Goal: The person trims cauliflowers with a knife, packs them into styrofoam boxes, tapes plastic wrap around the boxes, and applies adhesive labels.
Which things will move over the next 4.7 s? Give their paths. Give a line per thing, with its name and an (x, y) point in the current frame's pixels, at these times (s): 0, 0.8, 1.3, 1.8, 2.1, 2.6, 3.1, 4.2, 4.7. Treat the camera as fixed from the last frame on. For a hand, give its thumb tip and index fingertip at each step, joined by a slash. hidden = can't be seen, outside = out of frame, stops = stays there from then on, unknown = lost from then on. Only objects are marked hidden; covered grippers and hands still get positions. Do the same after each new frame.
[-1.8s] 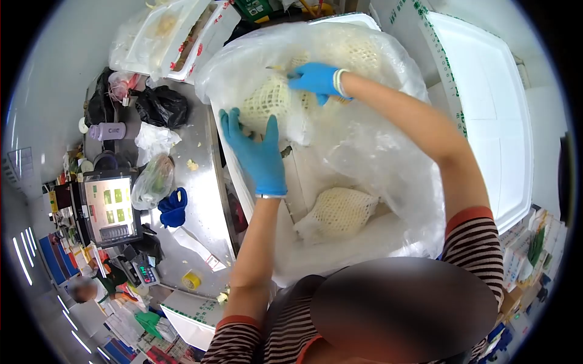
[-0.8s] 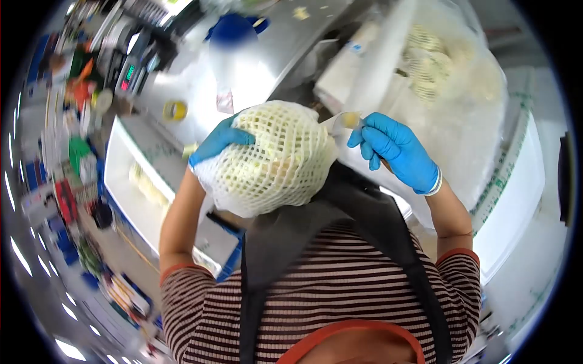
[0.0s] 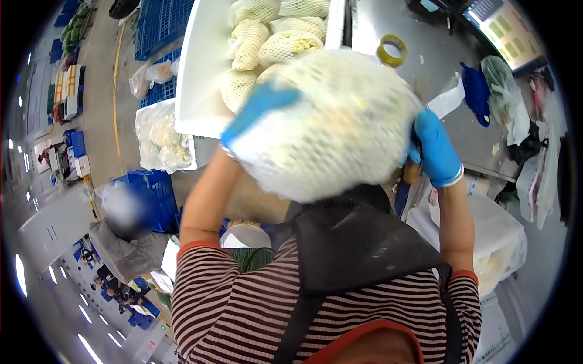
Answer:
knife with wooden handle: (414, 150) (486, 258) (474, 304) (466, 323) (475, 320) (482, 322) (450, 257) (410, 237) (401, 263)
cauliflower in foam net: (328, 123) (278, 110) hidden hidden hidden hidden (289, 94) stops
cauliflower in foam net: (476, 256) (476, 256) (476, 256) (474, 263) (477, 271) (493, 283) (417, 238) (372, 232) (377, 231)
clear plastic box liner: (483, 232) (483, 232) (441, 297) (425, 286) (448, 275) stops
left hand: (296, 96)/(300, 83) (253, 48)/(257, 40) (489, 275)/(493, 269) (476, 267)/(485, 259) (475, 274)/(485, 269) (510, 280)/(509, 271) (451, 236)/(449, 221) (408, 222)/(406, 210) (412, 227)/(411, 212)
right hand: (414, 112)/(395, 97) (496, 246)/(494, 229) (485, 288)/(486, 296) (473, 322)/(475, 314) (482, 318)/(485, 310) (487, 321)/(485, 318) (452, 261)/(450, 256) (414, 243)/(412, 236) (404, 268)/(406, 264)

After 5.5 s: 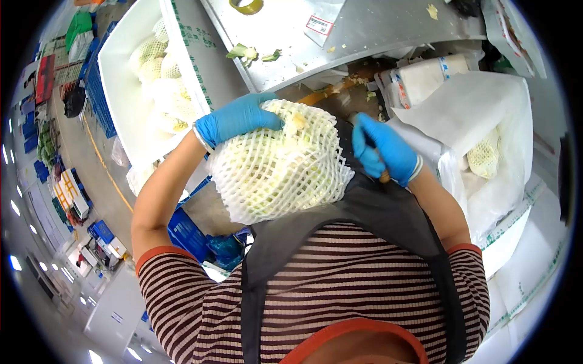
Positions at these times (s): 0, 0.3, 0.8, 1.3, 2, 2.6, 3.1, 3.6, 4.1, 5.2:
knife with wooden handle: (371, 147) (277, 107) (282, 78) (381, 109) (493, 170) (524, 198) (459, 151) (296, 93) (177, 83) hidden
cauliflower in foam net: (281, 161) (272, 163) (119, 154) (162, 126) hidden hidden (157, 117) (157, 117) (157, 117) hidden
cauliflower in foam net: (484, 153) (484, 153) (484, 153) (484, 153) (461, 137) (469, 153) (447, 127) (201, 24) (191, 74) hidden
clear plastic box liner: (483, 177) (483, 177) (483, 177) (483, 177) (483, 177) (483, 177) (483, 177) (483, 177) (483, 177) (454, 201)
left hand: (279, 125)/(284, 114) (259, 125)/(269, 116) (96, 154)/(98, 148) (146, 118)/(143, 126) (489, 146)/(479, 150) (511, 169)/(506, 163) (454, 138)/(445, 70) (132, 74)/(140, 61) (167, 116)/(165, 107) (510, 146)/(517, 143)
right hand: (364, 118)/(360, 149) (274, 118)/(265, 86) (272, 86)/(277, 65) (367, 115)/(374, 102) (501, 157)/(495, 160) (520, 199)/(519, 189) (441, 185)/(453, 153) (134, 53)/(151, 35) (163, 100)/(159, 87) (525, 181)/(526, 177)

